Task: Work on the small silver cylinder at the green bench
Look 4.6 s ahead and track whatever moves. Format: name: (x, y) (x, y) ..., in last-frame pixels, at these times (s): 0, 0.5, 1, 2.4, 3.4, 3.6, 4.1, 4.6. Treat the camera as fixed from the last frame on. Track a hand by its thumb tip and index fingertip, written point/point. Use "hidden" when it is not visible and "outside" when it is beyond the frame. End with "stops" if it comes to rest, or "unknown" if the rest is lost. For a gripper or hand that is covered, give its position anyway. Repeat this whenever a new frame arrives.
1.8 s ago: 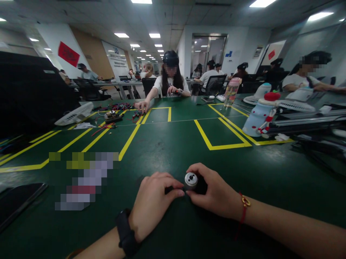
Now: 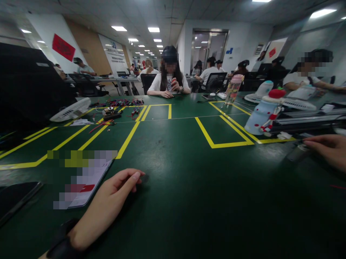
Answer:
small silver cylindrical motor: (297, 153) (297, 153) (298, 153) (194, 180) (303, 153) stops
tiny metal ring gear: hidden hidden hidden (192, 175) (187, 188) stops
left hand: (139, 175)/(143, 174) (140, 176)/(144, 177) (140, 177)/(144, 177) (180, 175)/(183, 177) (144, 176)/(146, 176) (143, 177)/(145, 177) stops

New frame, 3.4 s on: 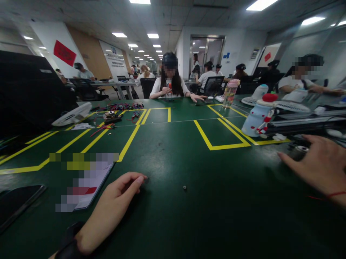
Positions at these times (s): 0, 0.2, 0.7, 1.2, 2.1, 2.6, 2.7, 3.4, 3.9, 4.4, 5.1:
small silver cylindrical motor: (296, 153) (296, 153) (296, 153) (296, 153) (294, 154) (279, 147) (249, 155) (195, 182) (196, 181) (207, 177) (305, 159)
left hand: (145, 177)/(147, 178) (144, 179)/(146, 179) (145, 179)/(147, 179) (144, 181)/(145, 180) (144, 182)/(146, 182) (145, 183)/(147, 182) (146, 183)/(147, 183) (196, 178)/(202, 181) (191, 190)/(189, 191) (183, 187)/(179, 175) (132, 168)/(141, 172)
right hand: (279, 153)/(299, 137) (216, 183)/(210, 164) (275, 144)/(273, 140) (303, 149)/(311, 148) (301, 151)/(300, 144) (279, 147)/(285, 141) (252, 157)/(251, 146) (193, 196)/(192, 171) (195, 194)/(191, 176) (204, 184)/(199, 165) (218, 181)/(212, 166)

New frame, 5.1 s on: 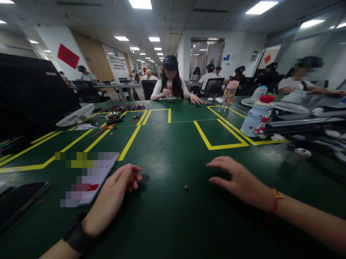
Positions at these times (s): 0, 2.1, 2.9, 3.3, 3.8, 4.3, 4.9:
small silver cylindrical motor: (298, 157) (300, 156) (192, 179) (192, 180) (197, 177) (243, 166) (290, 156)
tiny metal ring gear: (187, 188) hidden (192, 175) (192, 174) (185, 187) (185, 187) hidden
left hand: (133, 166)/(142, 170) (131, 169)/(141, 172) (165, 178)/(170, 171) (190, 169)/(191, 171) (185, 187)/(182, 177) (132, 172)/(135, 173) (141, 180)/(142, 181)
right hand: (215, 179)/(211, 165) (297, 157)/(305, 151) (195, 191)/(191, 167) (195, 192)/(189, 172) (200, 184)/(195, 164) unknown

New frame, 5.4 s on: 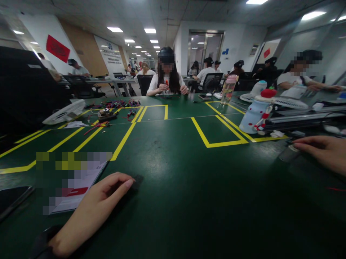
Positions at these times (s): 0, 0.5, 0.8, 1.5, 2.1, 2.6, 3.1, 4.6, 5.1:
small silver cylindrical motor: (289, 154) (289, 154) (289, 153) (183, 179) (183, 179) (194, 172) (303, 153) (298, 156) (296, 150)
tiny metal ring gear: hidden hidden hidden hidden (183, 174) (176, 186) (176, 186) hidden hidden
left hand: (133, 183)/(133, 183) (132, 184)/(134, 184) (132, 184)/(134, 184) (135, 184)/(138, 184) (179, 171)/(181, 173) (177, 185)/(176, 175) (127, 169)/(131, 171) (130, 174)/(133, 176) (130, 174)/(133, 177)
right hand: (295, 145)/(299, 145) (296, 146)/(301, 145) (292, 150)/(297, 147) (182, 192)/(178, 173) (181, 193)/(179, 174) (194, 181)/(194, 165) (288, 153)/(307, 145) unknown

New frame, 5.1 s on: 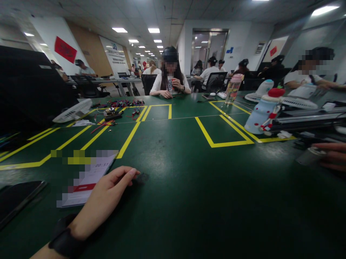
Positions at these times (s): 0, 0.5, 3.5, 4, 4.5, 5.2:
small silver cylindrical motor: (305, 151) (303, 147) (298, 156) (298, 156) (261, 164) (194, 177)
left hand: (136, 172)/(138, 175) (137, 173)/(139, 175) (138, 176)/(139, 177) (138, 177)/(140, 178) (139, 177)/(141, 178) (168, 175)/(172, 170)

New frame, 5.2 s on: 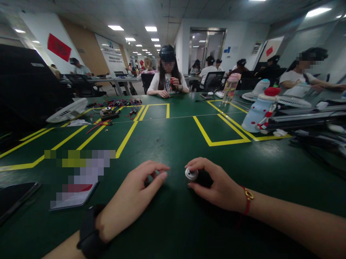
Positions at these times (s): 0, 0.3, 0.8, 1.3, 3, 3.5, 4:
small silver cylindrical motor: (191, 176) (193, 177) (211, 168) (307, 157) (307, 157) (307, 157) hidden
tiny metal ring gear: hidden (190, 172) (185, 185) stops
left hand: (166, 174)/(170, 169) (187, 168)/(189, 170) (176, 178)/(176, 172) (135, 171)/(139, 174) (136, 176)/(140, 178) (136, 176)/(140, 178) (139, 176)/(142, 178)
right hand: (193, 186)/(190, 169) (192, 190)/(192, 162) (210, 172)/(210, 157) (285, 156)/(303, 135) unknown

